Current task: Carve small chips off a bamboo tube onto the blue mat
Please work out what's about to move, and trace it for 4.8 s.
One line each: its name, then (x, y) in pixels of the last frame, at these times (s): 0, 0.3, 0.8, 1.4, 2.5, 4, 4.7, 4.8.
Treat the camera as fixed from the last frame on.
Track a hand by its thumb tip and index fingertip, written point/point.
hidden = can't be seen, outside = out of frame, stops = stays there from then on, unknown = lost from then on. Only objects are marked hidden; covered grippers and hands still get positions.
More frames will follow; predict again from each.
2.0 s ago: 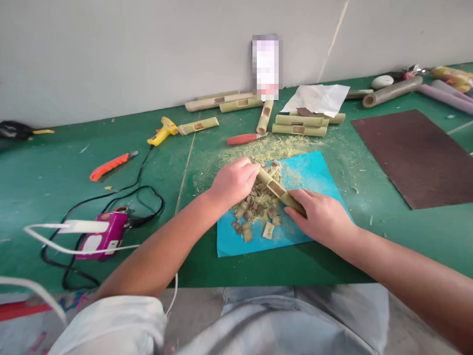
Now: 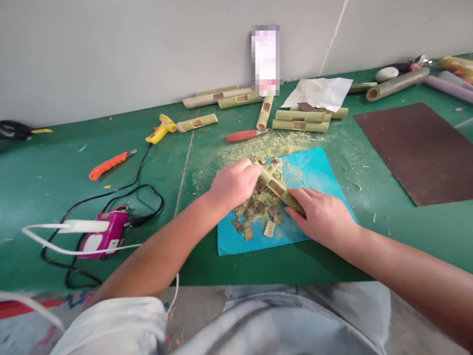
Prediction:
small dark piece of sandpaper: hidden hidden hidden (243, 160) (254, 171) hidden hidden hidden
left hand: (263, 177)/(262, 177) (264, 177)/(264, 176) (263, 177)/(264, 177) (245, 157)/(250, 157) (260, 180)/(263, 176) stops
right hand: (290, 207)/(290, 200) (289, 207)/(290, 200) (289, 208)/(290, 201) (291, 206)/(291, 198) (286, 207)/(292, 206) stops

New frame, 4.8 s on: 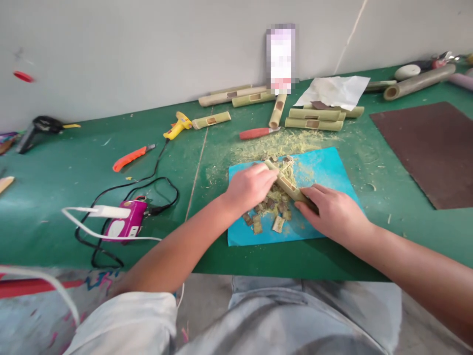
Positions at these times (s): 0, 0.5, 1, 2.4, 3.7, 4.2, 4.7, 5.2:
left hand: (273, 174)/(276, 171) (274, 175)/(277, 171) (278, 182)/(280, 178) (264, 169)/(269, 163) (259, 163)/(263, 160) (258, 165)/(262, 160) (258, 163)/(262, 158) (254, 162)/(260, 159)

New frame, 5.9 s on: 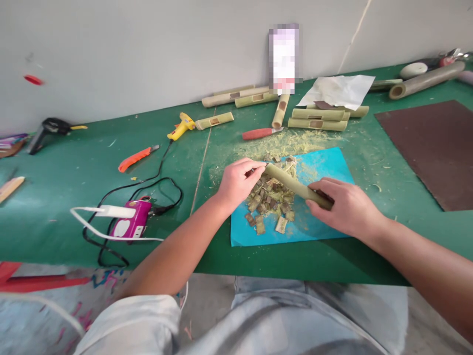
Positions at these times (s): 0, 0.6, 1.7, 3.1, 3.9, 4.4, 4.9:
green bamboo tube with a rectangular slot: (297, 186) (300, 182) (296, 185) (300, 178) (302, 177) (300, 182) (305, 185)
small dark piece of sandpaper: (262, 166) (262, 164) (259, 161) (258, 168) (260, 168) (261, 171) (266, 178)
left hand: (263, 168)/(268, 166) (264, 167)/(269, 164) (257, 160)/(262, 157) (259, 170)/(258, 165) (256, 170)/(262, 166) (263, 171)/(267, 167) (267, 181)/(271, 176)
right hand: (311, 200)/(310, 196) (312, 198)/(313, 194) (310, 200)/(307, 193) (318, 186)/(314, 177) (319, 185)/(316, 177) (317, 189)/(314, 182) (322, 189)/(314, 181)

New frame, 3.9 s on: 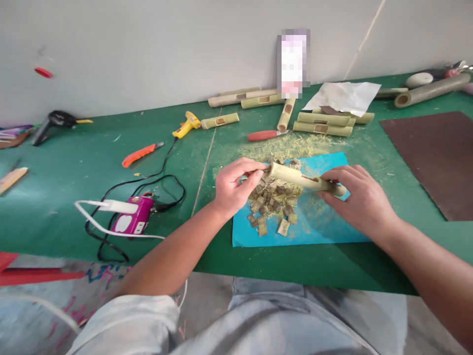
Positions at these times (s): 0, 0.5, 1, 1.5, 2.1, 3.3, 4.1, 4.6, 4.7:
green bamboo tube with a rectangular slot: (306, 180) (303, 185) (308, 189) (310, 191) (308, 193) (299, 193) stops
small dark piece of sandpaper: (265, 170) (266, 172) (270, 180) (274, 190) (276, 191) hidden hidden hidden hidden
left hand: (262, 172)/(267, 168) (268, 173)/(272, 169) (271, 183)/(275, 178) (276, 192)/(278, 192) (277, 192)/(282, 189) (275, 199)/(283, 199) stops
right hand: (323, 189)/(320, 181) (321, 193)/(318, 186) (325, 194)/(317, 185) (328, 194)/(318, 185) (311, 204)/(304, 187) (305, 198)/(299, 192) stops

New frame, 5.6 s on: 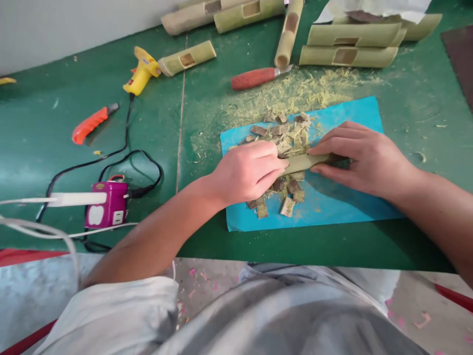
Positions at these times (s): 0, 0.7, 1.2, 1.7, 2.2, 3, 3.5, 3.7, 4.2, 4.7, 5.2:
left hand: (276, 174)/(281, 174) (276, 173)/(283, 172) (267, 176)/(277, 171) (274, 178)/(284, 173) (283, 176)/(289, 173) (283, 178)/(287, 176) (283, 178)/(289, 173) (287, 179)/(289, 174) (284, 179)/(284, 176) (283, 180)/(283, 178) (279, 178)/(281, 177)

